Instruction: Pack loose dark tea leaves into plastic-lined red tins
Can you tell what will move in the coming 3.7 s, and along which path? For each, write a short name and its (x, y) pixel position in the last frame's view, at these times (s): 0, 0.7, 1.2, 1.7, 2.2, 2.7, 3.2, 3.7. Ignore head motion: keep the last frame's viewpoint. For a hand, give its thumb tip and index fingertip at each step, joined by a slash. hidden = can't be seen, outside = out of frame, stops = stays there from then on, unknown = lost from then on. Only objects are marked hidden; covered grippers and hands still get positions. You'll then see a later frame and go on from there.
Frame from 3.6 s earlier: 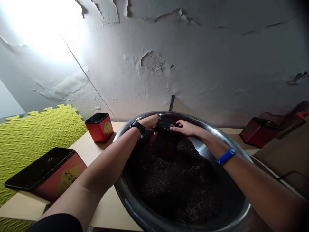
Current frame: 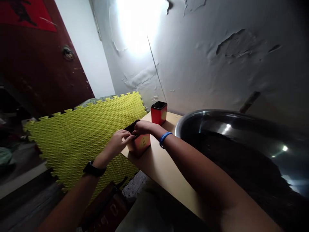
red tea tin with gold interior: (139, 140) (208, 92) (256, 147) (252, 145) (242, 121) (241, 122) (240, 118) (251, 138)
black tin lid with gold underside: (132, 128) (206, 73) (269, 135) outside (270, 143) (229, 156) (236, 145) (225, 152)
clear plastic liner bag: hidden hidden hidden (260, 134) (245, 114) (244, 117) (242, 113) (258, 134)
left hand: (133, 136)/(134, 136) (212, 102)/(208, 93) (259, 133)/(259, 134) (244, 127)/(252, 122) (228, 111)/(234, 103) (227, 114)/(235, 106) (225, 111)/(231, 103) (234, 126)/(247, 120)
right hand: (134, 133)/(139, 133) (211, 88)/(209, 74) (281, 136)/(275, 134) outside unknown

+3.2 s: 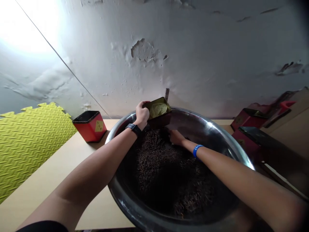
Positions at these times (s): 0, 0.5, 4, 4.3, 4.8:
red tea tin with gold interior: (158, 114) (169, 126) (165, 135) (164, 138) (165, 136)
black tin lid with gold underside: (165, 134) (156, 146) (185, 144) stops
clear plastic liner bag: (158, 110) (171, 123) (168, 123) (165, 126) (167, 123)
left hand: (147, 111)/(150, 103) (157, 121)/(164, 114) (156, 123)/(159, 121) (152, 132)/(156, 130) (153, 124)/(155, 123)
right hand: (171, 136)/(167, 134) (164, 148)/(160, 150) unknown

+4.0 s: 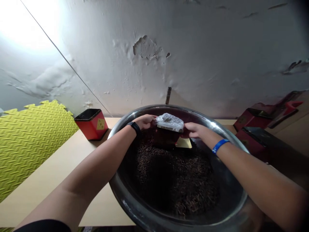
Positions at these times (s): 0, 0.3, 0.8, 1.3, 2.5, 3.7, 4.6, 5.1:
red tea tin with gold interior: (168, 134) (166, 137) (167, 135) (169, 133) (176, 130) (169, 133) (171, 139) (171, 138)
clear plastic liner bag: (170, 122) (168, 125) (170, 122) (173, 120) (180, 117) (171, 121) (175, 128) (173, 131)
left hand: (158, 122)/(161, 120) (154, 131)/(158, 129) (155, 123)/(157, 122) (159, 122)/(163, 118) (171, 126)/(171, 127) (162, 118)/(165, 114) (166, 122)/(168, 122) (162, 124)/(164, 124)

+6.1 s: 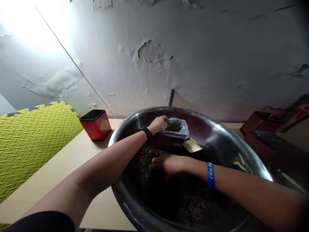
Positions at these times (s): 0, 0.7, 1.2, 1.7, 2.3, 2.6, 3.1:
clear plastic liner bag: (176, 128) (175, 127) (174, 127) (174, 129) (174, 127) (174, 128) (177, 136)
left hand: (165, 123)/(168, 120) (165, 131)/(166, 129) (161, 135)/(163, 132) (158, 140)/(162, 138) (167, 120)/(166, 117) (164, 123)/(166, 119) (170, 124)/(170, 126)
right hand: (167, 184)/(150, 171) (168, 157)/(163, 152) unknown

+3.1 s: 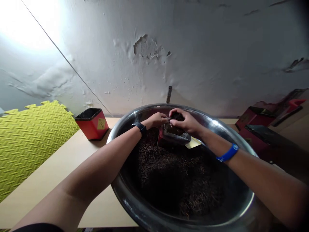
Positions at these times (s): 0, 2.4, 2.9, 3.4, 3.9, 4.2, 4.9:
clear plastic liner bag: (175, 132) (178, 125) (176, 126) stops
left hand: (168, 121)/(168, 123) (172, 122)/(174, 121) (173, 121)/(175, 120) (169, 121)/(172, 117) (169, 120)/(171, 121) (169, 121)/(171, 120) (167, 120)/(169, 120)
right hand: (171, 124)/(168, 118) (164, 130)/(171, 138) (166, 189)/(148, 164) (159, 155)/(156, 150) (172, 132)/(167, 127) (160, 139)/(160, 140) (165, 187)/(151, 174)

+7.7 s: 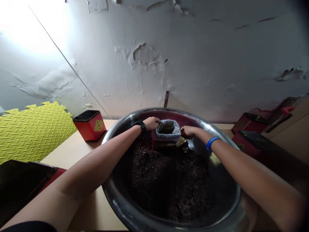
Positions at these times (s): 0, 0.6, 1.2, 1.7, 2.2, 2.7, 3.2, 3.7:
right hand: (177, 135)/(179, 135) (165, 129)/(161, 127) (156, 168)/(149, 161) (163, 176)/(155, 173) (168, 124)/(165, 121) (166, 168)/(156, 158) (165, 176)/(156, 175) (162, 141)/(157, 139)

